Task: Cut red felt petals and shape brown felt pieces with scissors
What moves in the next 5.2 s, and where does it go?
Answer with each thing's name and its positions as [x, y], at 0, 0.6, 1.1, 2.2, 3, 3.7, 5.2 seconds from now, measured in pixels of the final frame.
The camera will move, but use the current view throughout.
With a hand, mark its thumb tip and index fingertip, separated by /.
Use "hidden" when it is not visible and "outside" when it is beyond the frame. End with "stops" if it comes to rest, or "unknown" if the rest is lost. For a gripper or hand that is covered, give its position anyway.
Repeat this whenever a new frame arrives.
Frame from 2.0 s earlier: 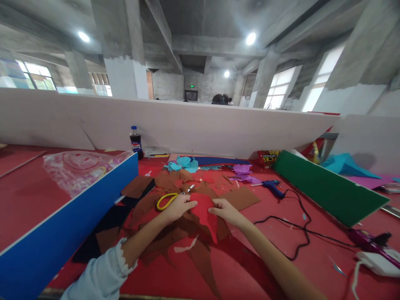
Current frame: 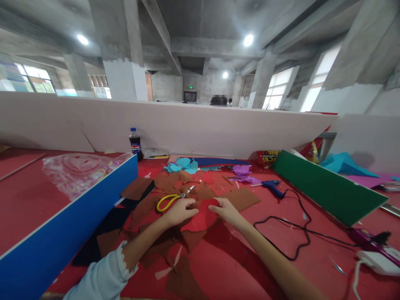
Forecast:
red felt petal: [201, 217] [203, 220] [204, 224] [206, 211] [205, 196] [205, 207] [205, 206]
brown felt sheet: [199, 223] [198, 223] [198, 225] [200, 214] [201, 199] stops
left hand: [198, 211]/[195, 213] [198, 213]/[193, 215] [197, 218]/[192, 218] [183, 195]/[181, 199] [197, 201]/[196, 199] [201, 206]/[199, 216] [195, 207]/[191, 211]
right hand: [209, 208]/[205, 207] [211, 211]/[207, 205] [211, 217]/[210, 217] [214, 204]/[215, 208] [215, 197]/[211, 196] [211, 202]/[206, 200] [209, 209]/[206, 211]

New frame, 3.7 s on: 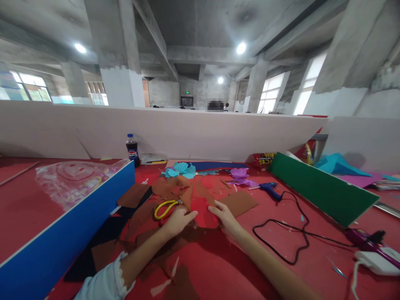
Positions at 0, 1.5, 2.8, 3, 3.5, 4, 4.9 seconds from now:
left hand: [199, 211]/[198, 223] [193, 213]/[189, 218] [197, 214]/[191, 222] [196, 214]/[191, 222] [195, 213]/[191, 222] [196, 215]/[191, 225] [186, 208]/[185, 213]
right hand: [209, 207]/[204, 206] [207, 214]/[205, 217] [208, 215]/[203, 217] [208, 214]/[203, 217] [208, 214]/[201, 214] [208, 217]/[202, 212] [209, 210]/[207, 212]

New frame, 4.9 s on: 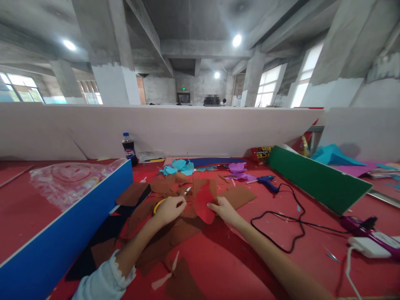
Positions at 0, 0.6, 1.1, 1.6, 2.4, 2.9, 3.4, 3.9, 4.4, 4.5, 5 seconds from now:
yellow and orange handled scissors: [173, 202] [178, 202] [190, 199] [193, 205] stops
red felt petal: [205, 205] [215, 191] [222, 186] [222, 188] [220, 189] stops
brown felt sheet: [202, 199] [213, 191] [220, 191] stops
left hand: [184, 204]/[183, 209] [174, 208]/[172, 202] [184, 212]/[189, 196] [188, 215]/[194, 201] [188, 219]/[196, 201] [187, 221]/[197, 201] [187, 221]/[196, 202] [188, 219]/[196, 205] stops
right hand: [207, 205]/[205, 207] [216, 193]/[216, 196] [224, 190]/[220, 190] [222, 191]/[218, 191] [220, 193]/[217, 194] [220, 193]/[217, 195] [219, 194]/[216, 193] [220, 194]/[216, 196] [220, 195]/[218, 199] stops

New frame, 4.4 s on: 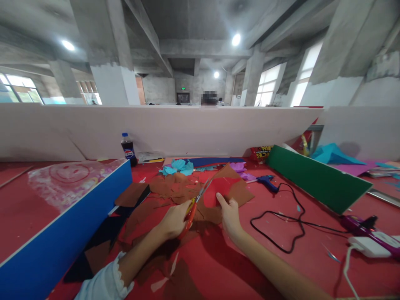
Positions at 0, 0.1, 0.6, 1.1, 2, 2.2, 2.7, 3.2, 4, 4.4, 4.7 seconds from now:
red felt petal: [219, 191] [219, 191] [219, 191] [217, 191] [217, 192] [217, 192] [216, 192] [216, 192] [213, 193] stops
brown felt sheet: [218, 193] [218, 193] [218, 194] [217, 194] [216, 194] [216, 194] [215, 194] [215, 195] [212, 194] stops
left hand: [188, 220]/[195, 208] [188, 220]/[195, 210] [188, 219]/[194, 208] [189, 217]/[194, 206] [187, 216]/[193, 203] [188, 216]/[193, 204] [187, 215]/[193, 203] [188, 214]/[193, 205] [185, 214]/[191, 202] stops

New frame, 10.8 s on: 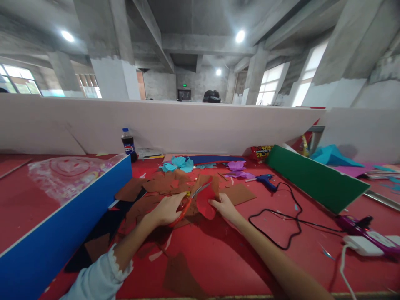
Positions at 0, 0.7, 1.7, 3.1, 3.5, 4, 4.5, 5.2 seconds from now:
red felt petal: [206, 200] [204, 203] [203, 204] [202, 205] stops
left hand: [180, 209]/[188, 195] [179, 210]/[186, 199] [181, 208]/[187, 199] [179, 207]/[187, 193] [180, 208]/[186, 200] [184, 209]/[185, 204] [185, 210]/[186, 207] [186, 211]/[190, 205]

